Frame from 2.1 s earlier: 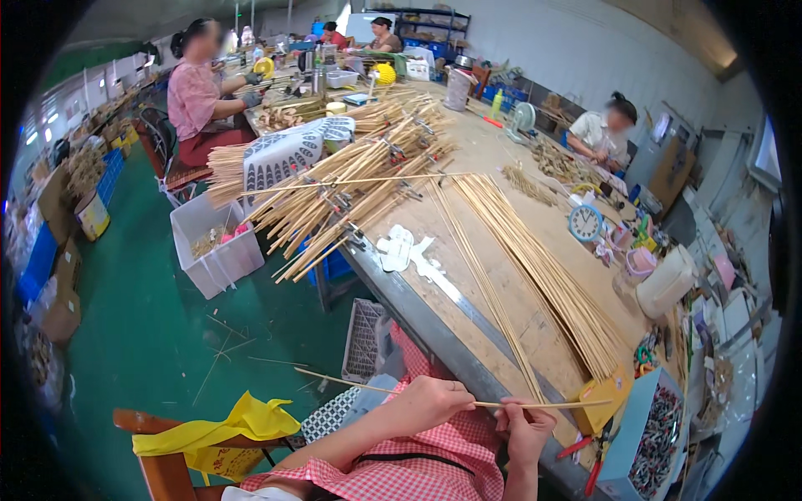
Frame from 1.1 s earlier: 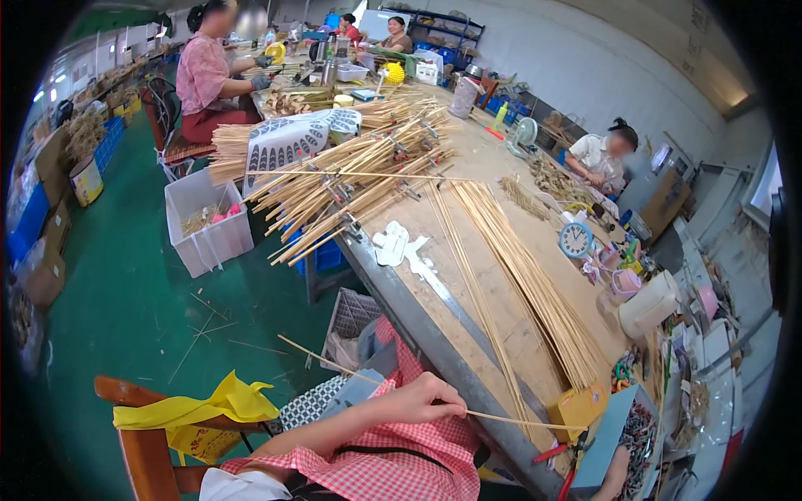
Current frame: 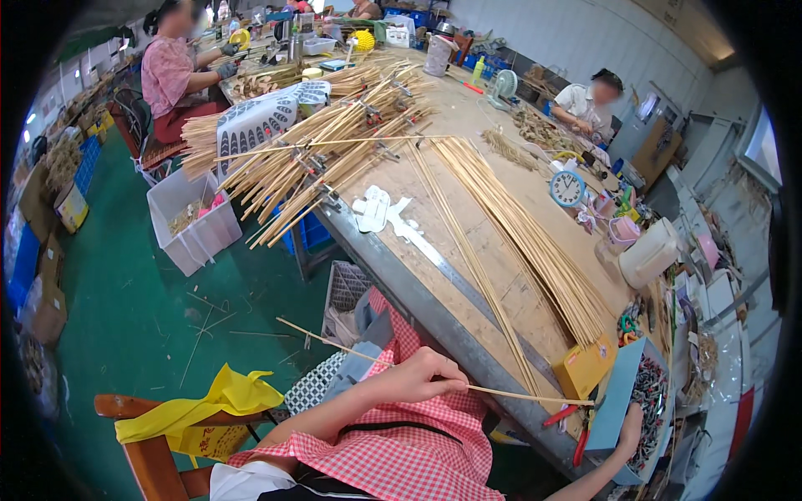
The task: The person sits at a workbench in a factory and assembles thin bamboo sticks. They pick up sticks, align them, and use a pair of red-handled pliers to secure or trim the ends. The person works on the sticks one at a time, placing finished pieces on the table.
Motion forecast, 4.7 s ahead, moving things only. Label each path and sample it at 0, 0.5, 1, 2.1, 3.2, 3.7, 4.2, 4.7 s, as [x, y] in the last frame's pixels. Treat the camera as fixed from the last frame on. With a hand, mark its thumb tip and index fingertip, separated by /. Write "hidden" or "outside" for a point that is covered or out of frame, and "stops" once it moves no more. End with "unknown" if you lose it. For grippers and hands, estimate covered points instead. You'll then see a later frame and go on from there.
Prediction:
bundle of thin bamboo sticks: [432, 380] [432, 381] [432, 380] [432, 378] [446, 347] [443, 350] [460, 368] [473, 335]
small metal clip: hidden hidden hidden hidden [468, 360] [459, 357] [470, 383] [536, 362]
left hand: [462, 390]/[466, 383] [462, 389]/[466, 384] [462, 390]/[466, 384] [463, 387]/[465, 383] [442, 348]/[446, 345] [445, 352]/[449, 345] [453, 369]/[459, 366] [335, 275]/[337, 265]
right hand: [633, 405]/[628, 415] [625, 409]/[631, 416] [633, 408]/[638, 409] [661, 398]/[667, 395] [472, 367]/[469, 354] [458, 365]/[458, 352] [490, 368]/[491, 358] [632, 378]/[630, 369]

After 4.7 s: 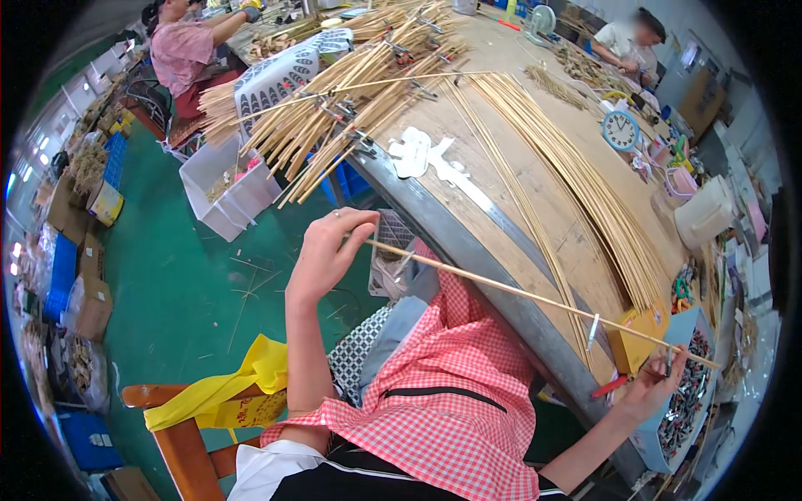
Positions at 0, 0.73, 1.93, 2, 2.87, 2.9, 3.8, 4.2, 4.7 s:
bundle of thin bamboo sticks: [526, 294] [355, 57] [327, 44] [329, 44] hidden hidden hidden hidden hidden
bundle of thin bamboo sticks: hidden hidden hidden hidden hidden hidden [567, 155] [610, 154] [371, 182]
small metal clip: [593, 331] [438, 53] hidden hidden hidden hidden hidden hidden hidden
left hand: [371, 228]/[374, 216] [262, 98]/[259, 93] [250, 90]/[250, 92] [249, 89]/[249, 92] [288, 112]/[293, 98] [300, 118]/[308, 104] [448, 289]/[462, 278] [459, 289]/[475, 276] [424, 261]/[427, 254]
right hand: [684, 357]/[683, 345] [644, 325]/[639, 312] [602, 321]/[596, 313] [601, 320]/[595, 312] [613, 268]/[614, 263] [611, 267]/[613, 262] [631, 253]/[633, 253] [620, 277]/[615, 282] [479, 341]/[477, 337]

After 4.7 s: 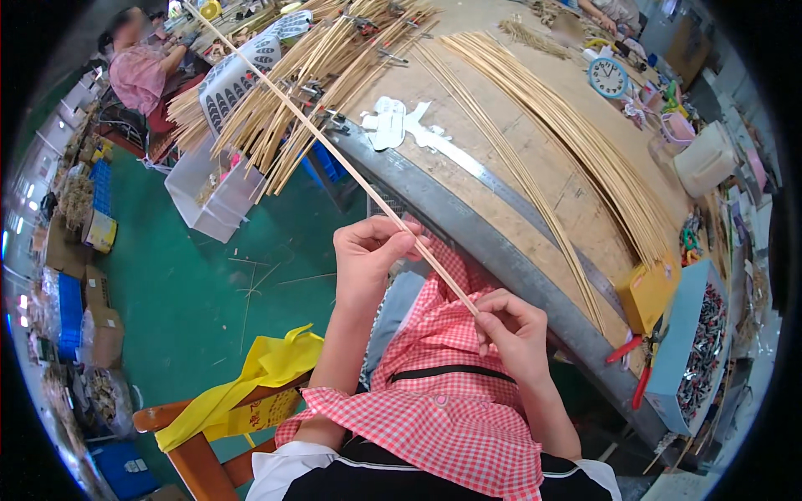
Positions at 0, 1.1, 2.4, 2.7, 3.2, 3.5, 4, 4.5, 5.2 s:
bundle of thin bamboo sticks: [341, 160] [351, 192] [363, 192] [332, 169] [311, 136] [339, 116] [390, 133] [611, 166] [616, 180]
left hand: [409, 236]/[411, 229] [390, 226]/[396, 224] [409, 235]/[411, 231] [404, 232]/[408, 229] [418, 241]/[421, 234] [448, 259]/[452, 253] [458, 266]/[461, 255] [505, 296]/[513, 271] [513, 245]/[518, 233]
right hand: [480, 315]/[477, 311] [507, 303]/[507, 285] [585, 277]/[586, 277] [495, 306]/[499, 298] [488, 314]/[490, 304] [486, 308]/[487, 300] [477, 319]/[480, 310] [535, 266]/[531, 265] [546, 220]/[545, 220]

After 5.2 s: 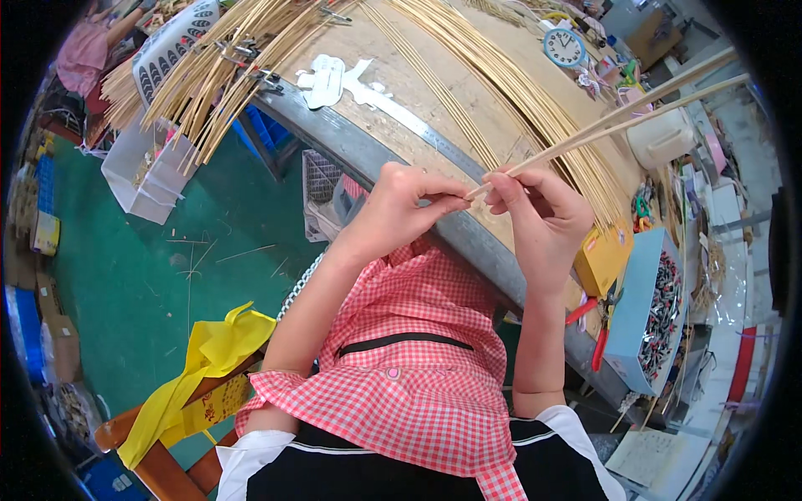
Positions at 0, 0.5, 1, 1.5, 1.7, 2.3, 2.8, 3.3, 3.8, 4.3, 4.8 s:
bundle of thin bamboo sticks: [576, 140] [591, 107] [561, 110] [525, 59] [527, 74] [507, 64] [512, 88] [538, 127] [542, 137] [554, 172] [554, 188]
small metal clip: hidden hidden hidden hidden hidden hidden [505, 236] [484, 230] [473, 231] stops
left hand: [460, 205]/[465, 192] [448, 186]/[450, 167] [439, 158]/[446, 151] [368, 180]/[379, 178] [368, 193]/[379, 192] [364, 191]/[375, 188] [383, 202]/[393, 203] [407, 214]/[415, 212] [412, 216]/[419, 215] [425, 226]/[431, 223] [431, 232]/[437, 227]
right hand: [499, 177]/[498, 177] [502, 143]/[500, 151] [486, 156]/[481, 159] [656, 295]/[663, 293] [642, 296]/[652, 297] [685, 284]/[683, 281] [510, 243]/[514, 236] [482, 232]/[487, 221] [468, 238]/[481, 229] [474, 243]/[471, 220] [479, 239]/[472, 221]

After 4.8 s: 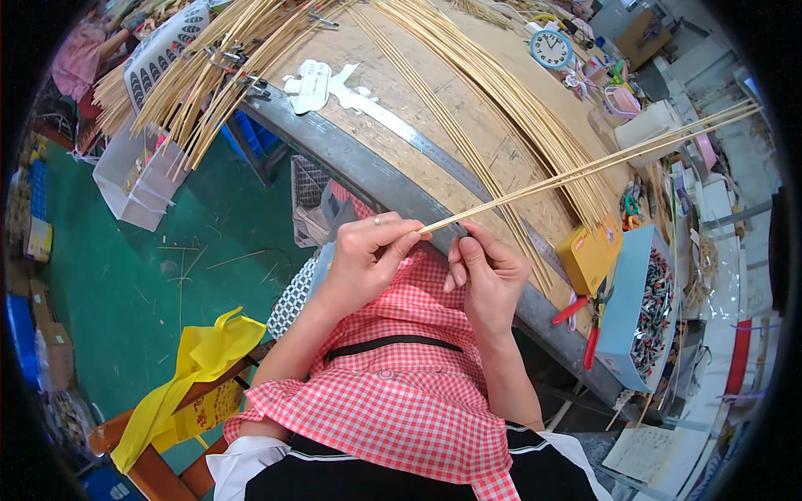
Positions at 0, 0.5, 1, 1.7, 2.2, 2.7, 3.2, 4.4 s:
bundle of thin bamboo sticks: [539, 188] [553, 173] [568, 222] [567, 177] [515, 113] [498, 162] [524, 174] [514, 158]
small metal clip: [459, 233] [450, 229] [444, 265] [353, 293] [341, 280] [328, 266] [313, 250] hidden
left hand: [417, 235]/[422, 229] [412, 233]/[418, 231] [410, 252]/[417, 257] [401, 245]/[411, 216] [355, 224]/[355, 212] [349, 222]/[356, 208] [358, 230]/[363, 218] [389, 240]/[383, 247]
right hand: [464, 240]/[457, 222] [459, 241]/[455, 218] [523, 228]/[517, 218] [401, 244]/[393, 239] [353, 254]/[347, 227] [561, 146]/[542, 127] [477, 203]/[474, 189] [422, 265]/[424, 241]

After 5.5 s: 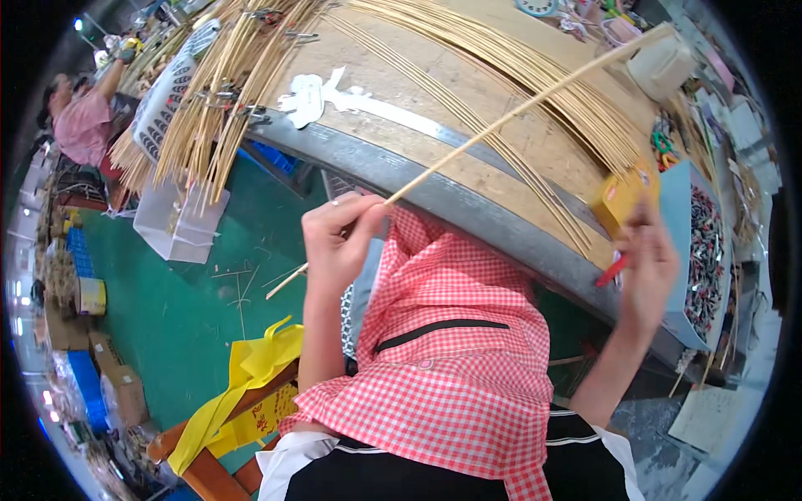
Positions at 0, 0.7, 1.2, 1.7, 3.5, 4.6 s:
bundle of thin bamboo sticks: [464, 147] [466, 192] [468, 192] [466, 184] [463, 229] [399, 214]
small metal clip: [345, 232] [309, 276] [313, 274] hidden [300, 300] [247, 317]
small metal clip: hidden [449, 218] [445, 217] [431, 216] [413, 258] hidden
left hand: [380, 207]/[384, 207] [406, 219]/[407, 213] [412, 221]/[412, 212] [402, 220]/[409, 205] [378, 231]/[374, 191] [386, 232]/[384, 217]
right hand: [644, 224]/[639, 199] [455, 229]/[447, 211] [450, 226]/[445, 207] [434, 229]/[431, 209] [444, 233]/[437, 228] [459, 172]/[447, 172]

